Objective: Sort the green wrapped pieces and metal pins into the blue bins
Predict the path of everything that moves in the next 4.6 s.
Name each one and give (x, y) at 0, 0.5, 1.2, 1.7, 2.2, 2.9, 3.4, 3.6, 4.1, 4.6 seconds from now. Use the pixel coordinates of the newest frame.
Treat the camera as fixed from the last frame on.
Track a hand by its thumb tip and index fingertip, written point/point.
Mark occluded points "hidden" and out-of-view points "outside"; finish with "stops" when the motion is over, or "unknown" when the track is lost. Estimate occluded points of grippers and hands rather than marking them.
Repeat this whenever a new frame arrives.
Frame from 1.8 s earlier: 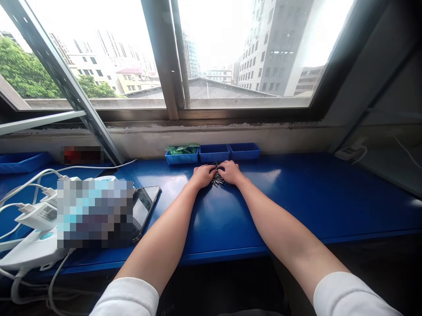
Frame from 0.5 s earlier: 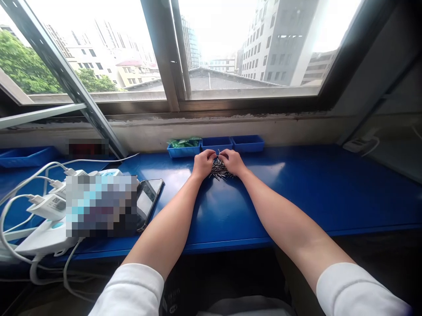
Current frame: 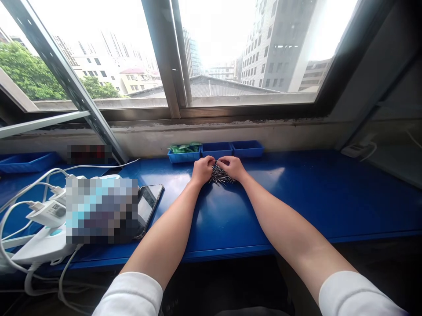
small metal pin: (216, 162) (218, 159) (236, 145) (234, 146) hidden hidden hidden hidden hidden hidden
small metal pin: hidden hidden hidden hidden hidden (216, 159) (219, 156) (223, 148) (232, 146) (232, 146)
left hand: (213, 162)/(217, 162) (214, 161)/(216, 163) (219, 166)/(215, 164) (219, 168)/(218, 168) (215, 166)/(217, 168) (215, 158)/(214, 162) (214, 156)/(208, 154) (212, 157)/(203, 156) (214, 163)/(207, 166) (215, 164)/(208, 166)
right hand: (218, 163)/(217, 162) (219, 159)/(219, 160) (229, 160)/(235, 146) (229, 161)/(235, 147) (228, 162)/(234, 148) (218, 161)/(216, 162) (221, 158)/(220, 154) (224, 159)/(224, 149) (227, 163)/(232, 148) (228, 163)/(231, 148)

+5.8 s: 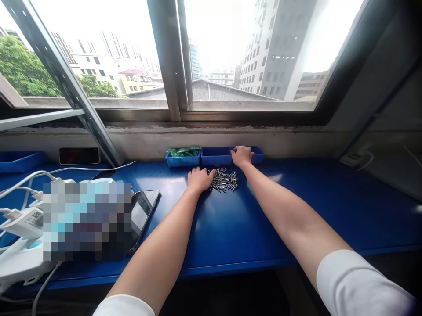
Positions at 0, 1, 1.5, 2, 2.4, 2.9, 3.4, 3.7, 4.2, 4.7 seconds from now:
left hand: (215, 170)/(207, 172) (215, 171)/(206, 172) (216, 170)/(208, 172) (221, 174)/(215, 173) (220, 174)/(215, 172) (218, 174)/(215, 172) (218, 170)/(218, 163) (220, 168)/(222, 165) (217, 165)/(217, 165) (212, 170)/(206, 169)
right hand: (231, 151)/(232, 153) (238, 153)/(241, 152) (218, 172)/(220, 169) (220, 173)/(219, 171) (219, 174)/(223, 171) (220, 172)/(220, 174) (220, 166)/(217, 168) (218, 165)/(219, 169) (222, 160)/(221, 163) (217, 166)/(221, 154)

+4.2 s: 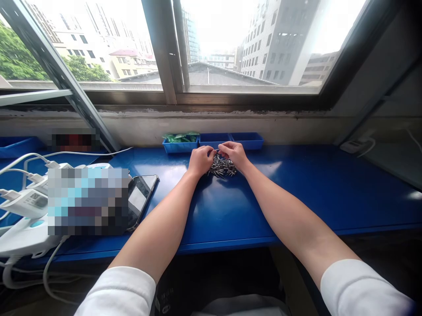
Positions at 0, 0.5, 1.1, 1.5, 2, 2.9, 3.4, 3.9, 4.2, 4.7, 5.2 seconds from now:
small metal pin: hidden hidden hidden (217, 158) (216, 151) (216, 150) (235, 134) hidden hidden hidden hidden
left hand: (215, 150)/(215, 151) (209, 156)/(203, 156) (215, 159)/(213, 158) (214, 160)/(212, 158) (216, 156)/(218, 155) (212, 153)/(215, 152) (212, 155)/(211, 149) (215, 159)/(214, 157) (216, 161)/(215, 162) stops
right hand: (219, 144)/(219, 148) (215, 152)/(219, 140) (218, 160)/(219, 160) (218, 159)/(217, 161) (218, 151)/(218, 155) (218, 150)/(216, 148) (232, 145)/(236, 135) (227, 150)/(231, 142) (218, 160)/(218, 160) (218, 159)/(219, 161) (220, 158)/(218, 157)

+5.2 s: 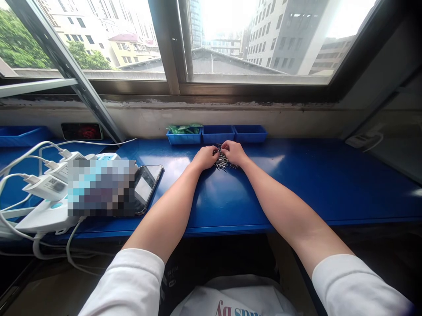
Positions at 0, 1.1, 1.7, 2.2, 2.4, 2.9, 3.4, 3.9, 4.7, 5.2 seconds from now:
small metal pin: hidden hidden hidden hidden hidden hidden (219, 144) (221, 143) (226, 131) hidden
left hand: (219, 153)/(220, 152) (218, 144)/(218, 144) (212, 147)/(212, 145) (215, 151)/(215, 151) (215, 151)/(216, 152) (216, 152)/(216, 152) (219, 149)/(219, 143) (219, 146)/(220, 148) (214, 150)/(212, 149) (216, 150)/(215, 148)
right hand: (223, 150)/(221, 149) (224, 141)/(221, 139) (234, 147)/(242, 132) (220, 152)/(222, 150) (220, 152)/(221, 153) (221, 153)/(225, 153) (219, 144)/(221, 147) (221, 139)/(223, 143) (222, 144)/(225, 131) (222, 146)/(224, 141)

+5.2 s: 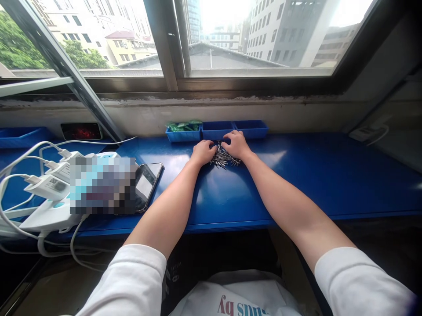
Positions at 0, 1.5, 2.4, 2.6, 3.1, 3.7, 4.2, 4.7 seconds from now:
right hand: (222, 143)/(224, 138) (224, 151)/(224, 152) (221, 149)/(223, 152) (222, 144)/(223, 148) (219, 139)/(220, 144) (221, 137)/(219, 140) (220, 142)/(225, 129) (222, 141)/(226, 132)

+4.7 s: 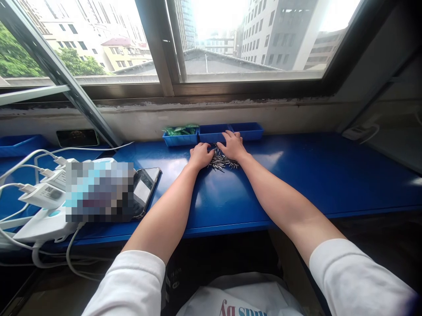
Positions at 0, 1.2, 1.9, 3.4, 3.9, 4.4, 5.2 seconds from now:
small metal pin: hidden (218, 148) (219, 143) (222, 129) hidden hidden hidden
right hand: (218, 143)/(222, 134) (220, 151)/(220, 152) (220, 142)/(219, 143) (222, 140)/(222, 130) (220, 144)/(221, 134) (218, 153)/(219, 152) (217, 138)/(223, 138)

